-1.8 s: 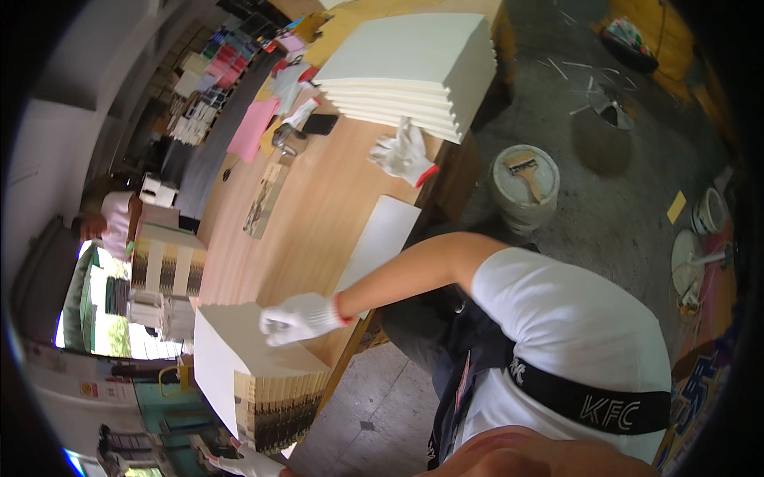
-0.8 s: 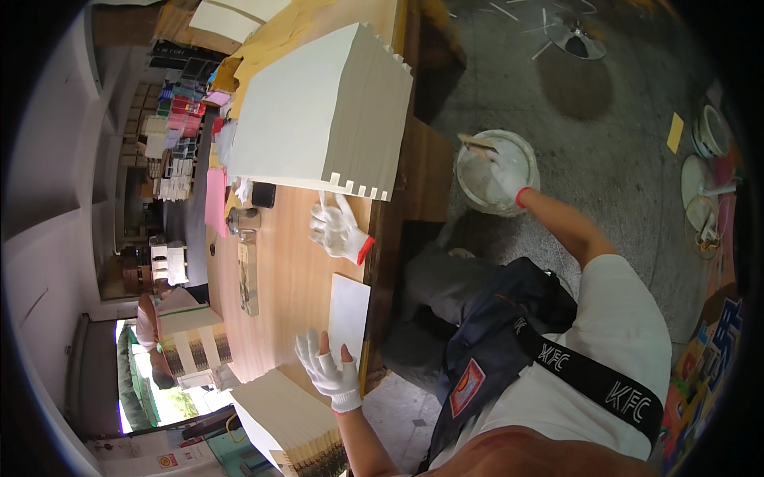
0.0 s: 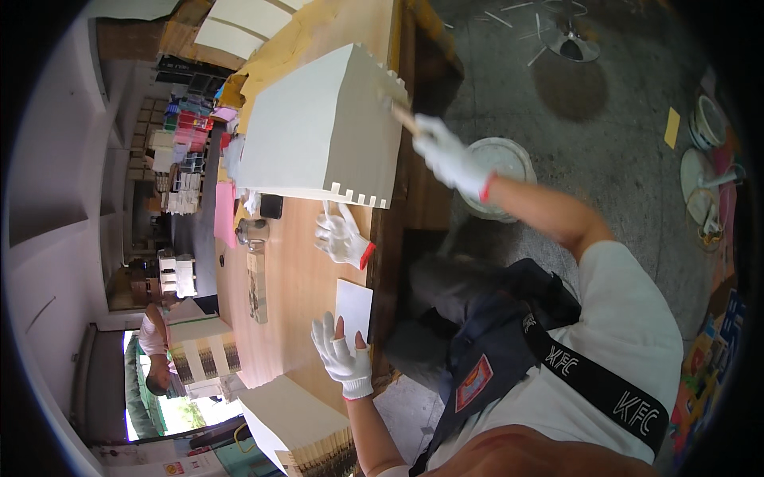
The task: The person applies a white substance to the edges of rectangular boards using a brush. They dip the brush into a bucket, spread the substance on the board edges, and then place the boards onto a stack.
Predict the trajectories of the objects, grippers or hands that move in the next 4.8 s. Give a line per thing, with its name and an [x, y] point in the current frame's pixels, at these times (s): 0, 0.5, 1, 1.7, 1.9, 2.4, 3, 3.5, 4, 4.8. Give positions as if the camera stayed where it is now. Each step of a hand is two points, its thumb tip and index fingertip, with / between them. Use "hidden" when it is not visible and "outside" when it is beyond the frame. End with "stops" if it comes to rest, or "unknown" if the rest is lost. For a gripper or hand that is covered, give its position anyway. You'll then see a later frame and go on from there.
wooden-handled glue brush: [400, 112] [383, 188] [493, 184] [499, 207] stops
white rectangular paper board: [296, 122] [296, 122] [296, 122] [291, 120] [272, 119] [292, 305] [320, 306] stops
printed paper strip with white back: [355, 308] [355, 308] [355, 308] [355, 308] [355, 308] [355, 308] [355, 308] [365, 331] stops
left hand: [353, 334]/[338, 318] [353, 315]/[330, 298] [295, 199]/[316, 187] [277, 161]/[286, 154] [262, 158]/[266, 145] [282, 358]/[274, 340] [329, 350]/[325, 353] [366, 367]/[346, 368] stops
right hand: [419, 143]/[416, 132] [403, 229]/[404, 200] [501, 208]/[501, 188] [384, 199]/[372, 187] [345, 138]/[336, 137] [308, 261]/[317, 253] [333, 269]/[345, 259] [375, 285]/[350, 253] stops

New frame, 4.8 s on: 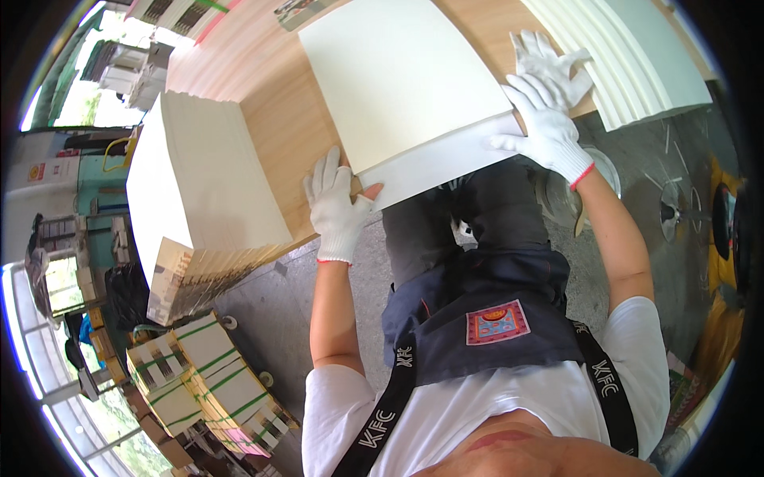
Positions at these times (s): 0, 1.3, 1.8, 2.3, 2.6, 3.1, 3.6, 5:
loose white glove with red cuff: [550, 66] [550, 66] [550, 66] [550, 66] [530, 85] [354, 196] [358, 192] [542, 79]
white rectangular paper board: [402, 78] [387, 52] [388, 57] [390, 41] [394, 43] [399, 44] [393, 43] [386, 50]
printed paper strip with white back: [439, 161] [436, 125] [420, 130] [420, 129] [427, 127] [455, 119] [452, 118] [424, 115]
left hand: [376, 187]/[348, 166] [378, 143]/[368, 143] [378, 151]/[359, 144] [380, 142]/[443, 112] [377, 134]/[451, 113] [399, 131]/[438, 104] [385, 123]/[452, 109] [354, 133]/[359, 127]
right hand: [494, 140]/[508, 83] [470, 111]/[480, 100] [470, 102]/[469, 98] [473, 91]/[468, 81] [538, 68]/[529, 58] [370, 174]/[369, 169] [376, 170]/[371, 165] [492, 68]/[477, 60]

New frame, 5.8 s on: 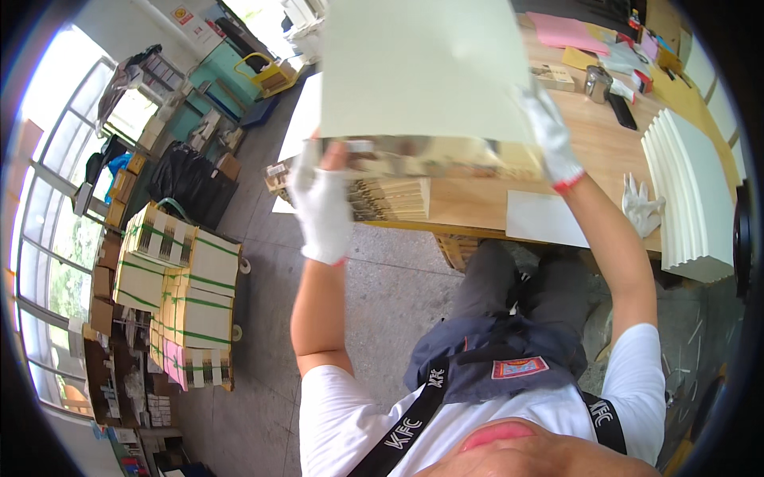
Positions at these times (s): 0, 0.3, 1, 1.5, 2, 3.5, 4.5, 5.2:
white rectangular paper board: [424, 72] [350, 93] [343, 83] stops
white rectangular paper board: [704, 185] [704, 185] [704, 185] [704, 185] [727, 216] [570, 164] [578, 160] [578, 160]
printed paper strip with white back: [432, 156] [349, 143] [328, 144] stops
printed paper strip with white back: [543, 218] [543, 218] [543, 218] [543, 218] [543, 218] [543, 218] [528, 245] [527, 240]
left hand: [342, 140]/[336, 116] [277, 159]/[278, 162] [432, 143]/[427, 98] [692, 196]/[694, 217] [699, 188]/[697, 204] [505, 172]/[502, 165] [506, 226]/[493, 193] [506, 226]/[494, 188]
right hand: [513, 90]/[506, 77] [403, 97]/[421, 104] [468, 162]/[471, 160] [583, 268]/[575, 269] [611, 283]/[600, 282] [606, 204]/[605, 203] [591, 233]/[616, 206] [590, 232]/[616, 203]

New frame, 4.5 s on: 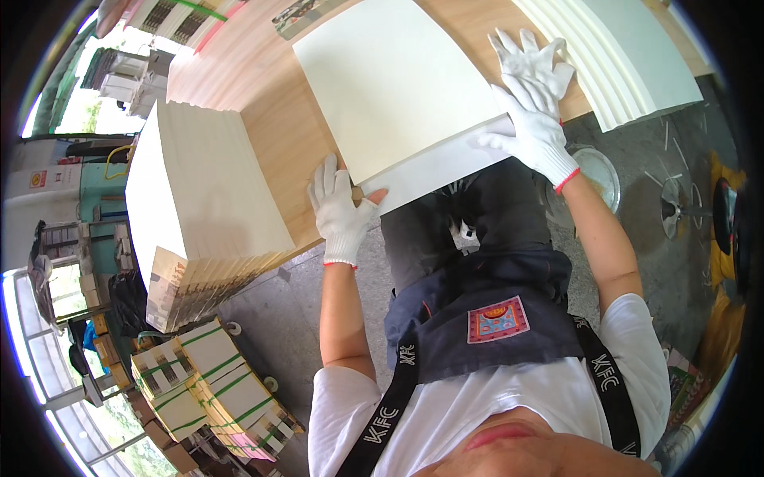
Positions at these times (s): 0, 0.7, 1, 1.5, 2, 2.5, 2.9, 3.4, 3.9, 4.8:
white rectangular paper board: [394, 86] [394, 86] [394, 86] [394, 86] [394, 86] [394, 86] [394, 86] [394, 86] [397, 62] [404, 45]
printed paper strip with white back: [432, 167] [430, 164] [431, 162] [433, 161] [432, 160] [432, 159] [430, 158] [446, 149] [414, 134] [405, 139]
left hand: [379, 191]/[344, 169] [380, 192]/[342, 162] [382, 190]/[343, 159] [381, 190]/[342, 159] [378, 189]/[343, 159] [373, 187]/[347, 175] [372, 187]/[345, 170] [405, 193]/[388, 147] [380, 147]/[374, 140] [380, 150]/[441, 107]
right hand: [482, 136]/[498, 84] [481, 135]/[497, 80] [483, 132]/[499, 79] [483, 132]/[495, 77] [487, 132]/[499, 78] [486, 133]/[498, 80] [485, 134]/[496, 80] [503, 105]/[501, 72] [460, 109]/[465, 103] [454, 104]/[466, 96]

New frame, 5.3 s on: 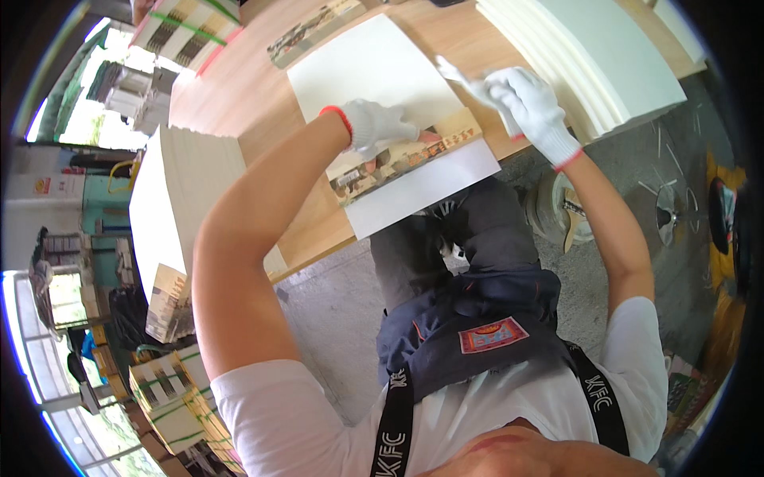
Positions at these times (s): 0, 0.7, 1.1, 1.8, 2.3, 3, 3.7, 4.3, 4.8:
loose white glove with red cuff: [489, 95] [353, 179] [358, 186] [338, 197] [488, 69] [508, 84] stops
white rectangular paper board: [370, 78] [367, 74] [364, 80] [375, 71] [378, 84] [369, 90] [277, 126] [153, 231] [145, 228]
printed paper strip with white back: [406, 159] [447, 134] [444, 136] [431, 143] [445, 137] [404, 153] [299, 216] [175, 270] [162, 287]
left hand: [365, 163]/[425, 139] [396, 160]/[407, 126] [375, 157]/[434, 133] [382, 153]/[435, 134] [395, 157]/[427, 136] [341, 162]/[346, 155] [250, 208]/[244, 197] [154, 311]/[164, 308] [151, 309]/[133, 310]
right hand: [490, 100]/[482, 86] [390, 191]/[386, 181] [386, 190]/[376, 182] [371, 192]/[371, 189] [483, 117]/[469, 97] [467, 97]/[458, 75] [406, 76]/[388, 76] [171, 194]/[196, 169] [176, 188]/[202, 160]

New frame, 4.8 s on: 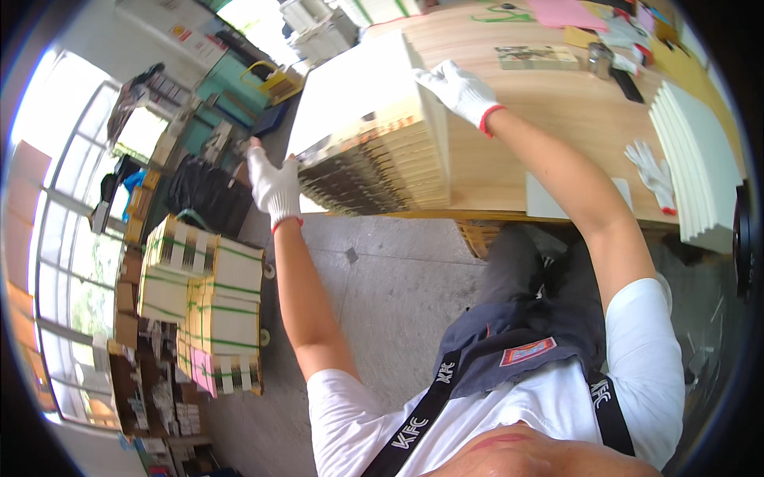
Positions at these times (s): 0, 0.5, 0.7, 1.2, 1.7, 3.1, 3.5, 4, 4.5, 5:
white rectangular paper board: [712, 155] [712, 155] [712, 155] [723, 172] [723, 169] [572, 141] stops
printed paper strip with white back: [549, 198] [549, 198] [549, 198] [549, 198] [549, 198] [549, 198] [549, 198] [569, 212] stops
left hand: [291, 156]/[267, 146] [649, 169]/[644, 146] [690, 171]/[692, 192] [697, 161]/[699, 178] [702, 169]/[700, 172] [518, 153]/[522, 147] [521, 177]/[499, 155] [522, 207]/[510, 179] stops
right hand: [416, 81]/[436, 84] [578, 208]/[577, 209] [607, 228]/[602, 233] [649, 250]/[640, 248] [711, 245]/[717, 228] [626, 169]/[624, 158] [618, 175]/[625, 164] [606, 214]/[627, 183] stops

